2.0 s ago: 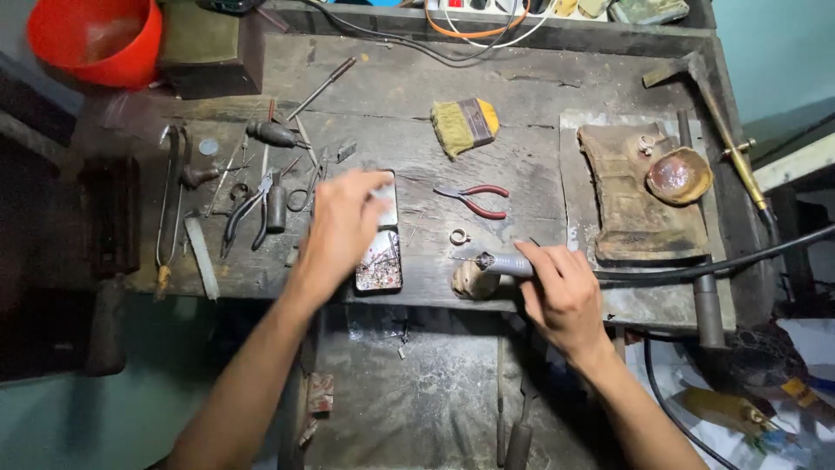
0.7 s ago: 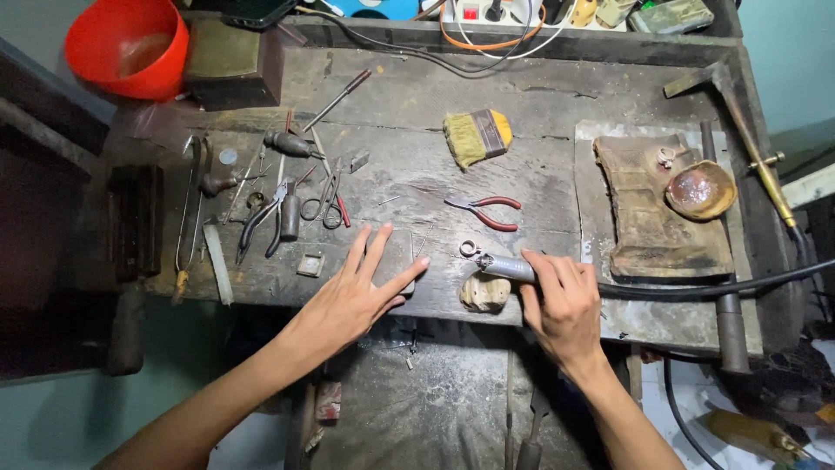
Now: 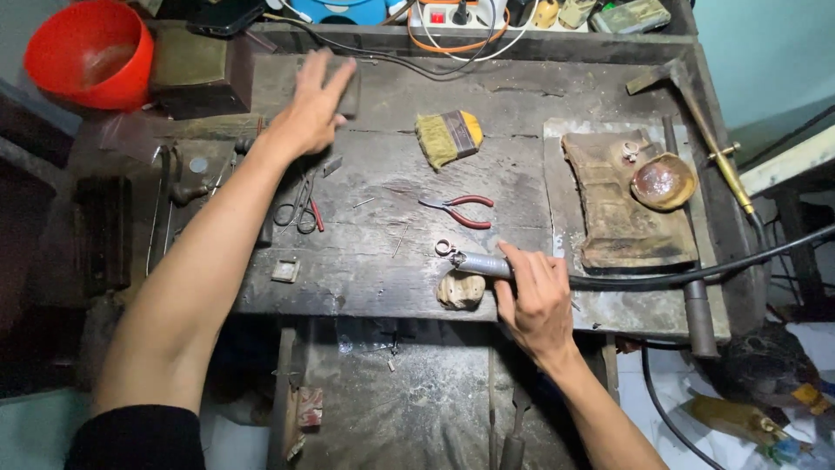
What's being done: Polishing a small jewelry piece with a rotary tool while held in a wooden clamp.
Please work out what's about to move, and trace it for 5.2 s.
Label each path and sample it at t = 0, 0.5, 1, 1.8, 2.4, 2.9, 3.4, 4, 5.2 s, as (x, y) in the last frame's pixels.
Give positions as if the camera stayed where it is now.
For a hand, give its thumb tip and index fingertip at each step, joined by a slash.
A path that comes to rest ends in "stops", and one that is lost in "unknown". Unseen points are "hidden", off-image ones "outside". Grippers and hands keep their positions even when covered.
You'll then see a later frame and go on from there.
silver rotary tool handpiece: (496, 268) (506, 261) (483, 267) (488, 281) (486, 287) (486, 286) (491, 291) stops
T-shaped chuck key: hidden hidden hidden (446, 307) (443, 288) (440, 289) (450, 297) stops
thin metal burr bit: hidden hidden (415, 265) (433, 278) (431, 289) (428, 290) (435, 298) (435, 303) hidden
left hand: (324, 133)/(348, 52) (390, 219)/(409, 184) (433, 262)/(438, 256) (447, 289)/(445, 273) (447, 298)/(443, 282) (439, 293)/(438, 291) (448, 302)/(446, 294) (454, 308)/(444, 302) (449, 302)/(437, 304)
right hand: (506, 274)/(502, 244) (516, 271)/(520, 254) (419, 362)/(409, 339) (479, 326)/(462, 308) (505, 312)/(461, 286) (472, 309)/(464, 299) (486, 321)/(469, 297) (470, 312)/(466, 297) (481, 309)/(481, 318)

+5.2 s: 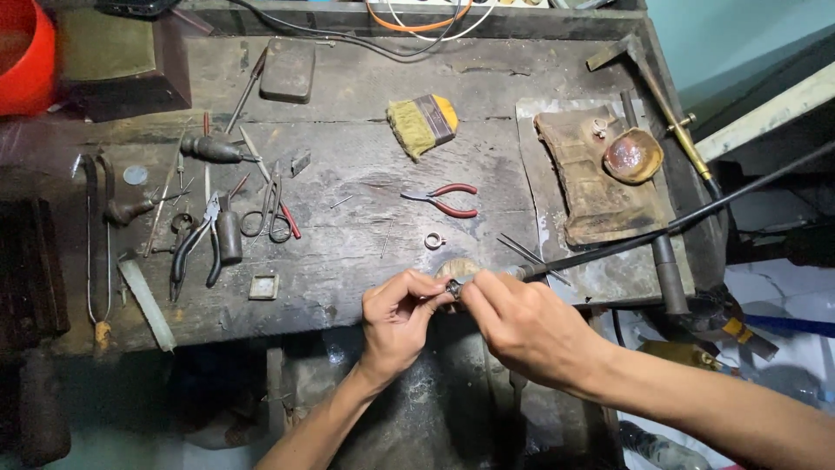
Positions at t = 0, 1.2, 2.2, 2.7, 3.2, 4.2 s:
silver rotary tool handpiece: (493, 279) (494, 278) (553, 344) (599, 259) (560, 258) (564, 247)
small metal ring: (433, 240) (433, 240) (433, 240) (433, 240) (457, 240) (471, 254)
T-shaped chuck key: (455, 289) (461, 290) (487, 150) stops
thin metal burr bit: hidden hidden hidden (514, 248) (488, 254) (495, 240)
left hand: (449, 294)/(439, 298) (451, 291)/(443, 296) (487, 351)/(490, 357) (377, 240)/(383, 226) (466, 247)/(470, 212) (466, 255)/(474, 245)
right hand: (484, 296)/(484, 306) (491, 310)/(467, 295) (568, 339)/(570, 326) (588, 256)/(629, 249) (545, 247)/(587, 244) (552, 245)/(593, 238)

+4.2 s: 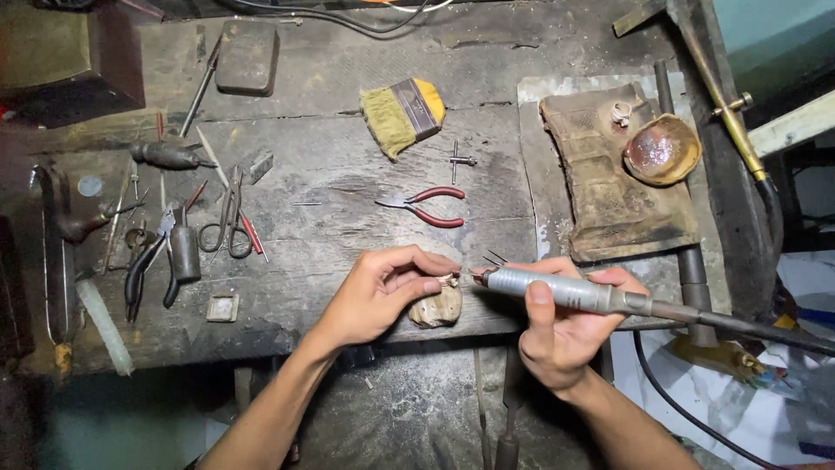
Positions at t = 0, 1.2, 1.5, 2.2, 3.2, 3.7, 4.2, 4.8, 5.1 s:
silver rotary tool handpiece: (551, 290) (550, 301) (548, 310) stops
left hand: (439, 286)/(451, 274) (442, 285)/(424, 285) (444, 285)/(419, 285) (446, 288)/(436, 285) stops
right hand: (536, 286)/(588, 282) (518, 291)/(584, 293) (502, 299)/(525, 282) (500, 296)/(515, 281) (509, 294)/(524, 285) (497, 297)/(514, 281) (495, 299)/(510, 281) stops

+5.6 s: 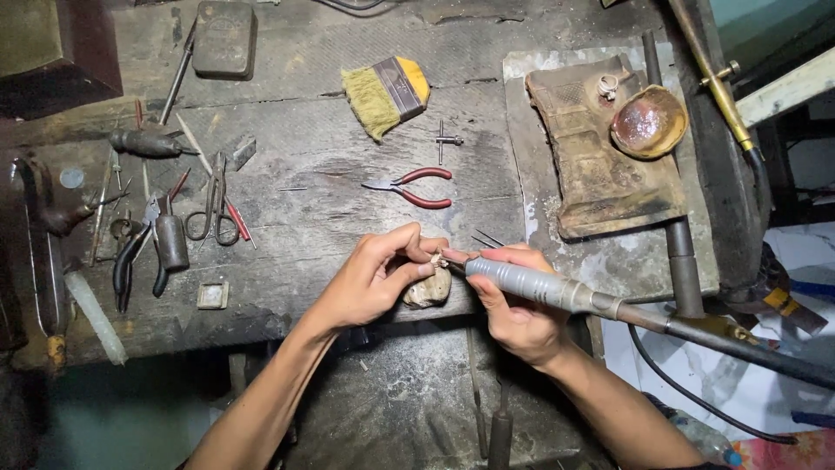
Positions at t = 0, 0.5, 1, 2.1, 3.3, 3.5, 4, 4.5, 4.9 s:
silver rotary tool handpiece: (530, 285) (545, 283) (532, 281) (527, 275) (556, 276) (552, 273) (552, 264) (542, 263) (539, 259)
thin metal burr bit: (451, 264) (463, 263) (453, 263) (451, 262) (474, 246) (471, 242) (470, 237) (463, 238) (461, 238)
left hand: (434, 269)/(422, 266) (435, 268)/(423, 265) (442, 270)/(429, 265) (440, 268)/(428, 265) (426, 266)/(421, 261) (427, 269)/(427, 255) (440, 289)/(424, 262) (444, 281)/(431, 256) (439, 272)/(430, 252)
right hand: (476, 279)/(491, 261) (497, 271)/(507, 259) (488, 272)/(497, 257) (469, 270)/(478, 257) (514, 265)/(519, 248) (512, 264)/(524, 245) (511, 259)/(530, 243) (502, 259)/(518, 241) (503, 254)/(514, 239)

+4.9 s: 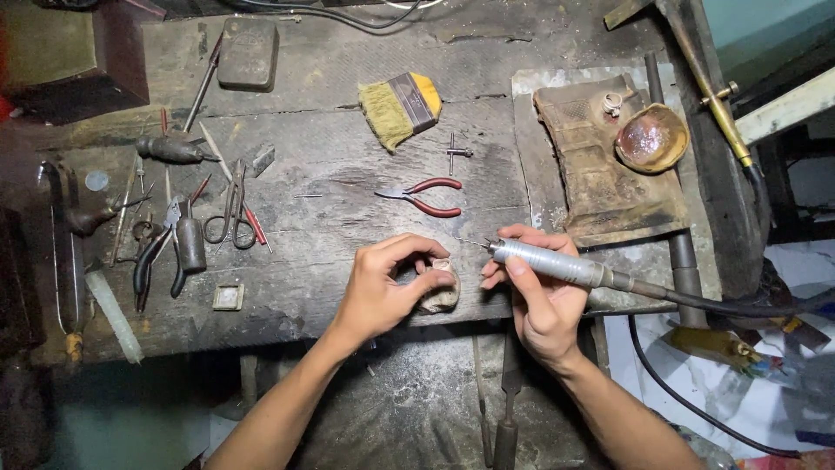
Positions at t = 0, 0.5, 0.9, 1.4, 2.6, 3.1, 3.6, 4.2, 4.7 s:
silver rotary tool handpiece: (549, 264) (559, 254) (557, 263) (542, 283) (528, 300) (526, 299) (525, 300) (555, 296) (548, 291)
small metal ring: (441, 265) (421, 250) (432, 252) (448, 267) (444, 267) (443, 266) (444, 267) (434, 250) (426, 250)
thin metal burr bit: (474, 243) (478, 248) (473, 254) (465, 273) (456, 274) (454, 273) (456, 273) (468, 267) (465, 264)
left hand: (454, 274)/(444, 255) (431, 263)/(432, 234) (429, 251)/(442, 233) (442, 266)/(447, 262) (439, 270)/(436, 269) (440, 269)/(437, 267) (441, 270)/(437, 268) (426, 254)/(432, 237) (420, 247)/(428, 235)
right hand: (514, 259)/(525, 244) (547, 255)/(573, 233) (542, 261)/(568, 245) (512, 279)/(550, 271) (479, 293)/(500, 276) (476, 293)/(495, 276) (474, 292)/(489, 278) (515, 290)/(523, 269) (510, 284)/(519, 264)

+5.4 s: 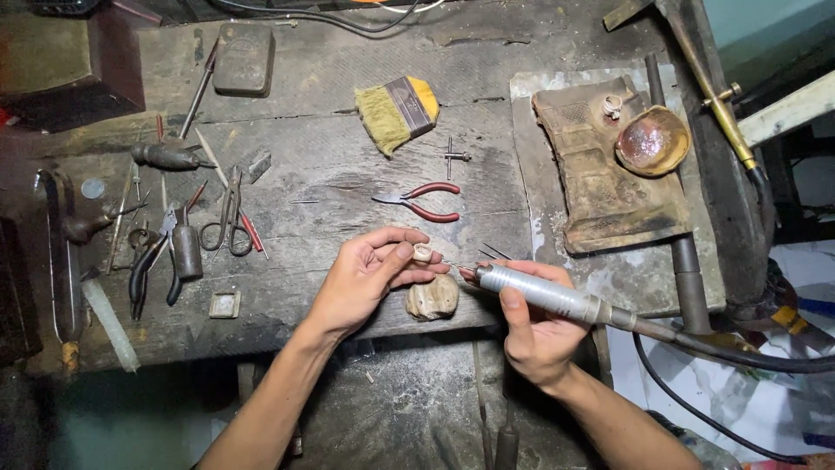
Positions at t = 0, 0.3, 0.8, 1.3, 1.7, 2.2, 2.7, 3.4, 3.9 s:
silver rotary tool handpiece: (543, 294) (543, 292) (543, 287) (539, 285) (540, 284) (552, 279) (537, 298) (532, 297) (530, 292)
small metal ring: (421, 253) (428, 254) (425, 257) (423, 262) (422, 264) (434, 265) (442, 271) stops
thin metal burr bit: (458, 266) (458, 266) (461, 259) (457, 259) (460, 259) (475, 257) (459, 280) stops
left hand: (411, 244)/(428, 238) (420, 257)/(430, 234) (425, 272)/(420, 220) (429, 281)/(421, 217) (430, 283)/(421, 222) (435, 280)/(436, 252) (434, 274)/(440, 264) (432, 276)/(434, 273) (435, 275)/(432, 275)
right hand: (501, 284)/(510, 266) (505, 286)/(515, 268) (502, 281)/(518, 265) (496, 281)/(513, 265) (498, 281)/(520, 263) (512, 270)/(552, 264) (497, 291)/(527, 286) (482, 288)/(504, 280) (480, 288)/(496, 272)

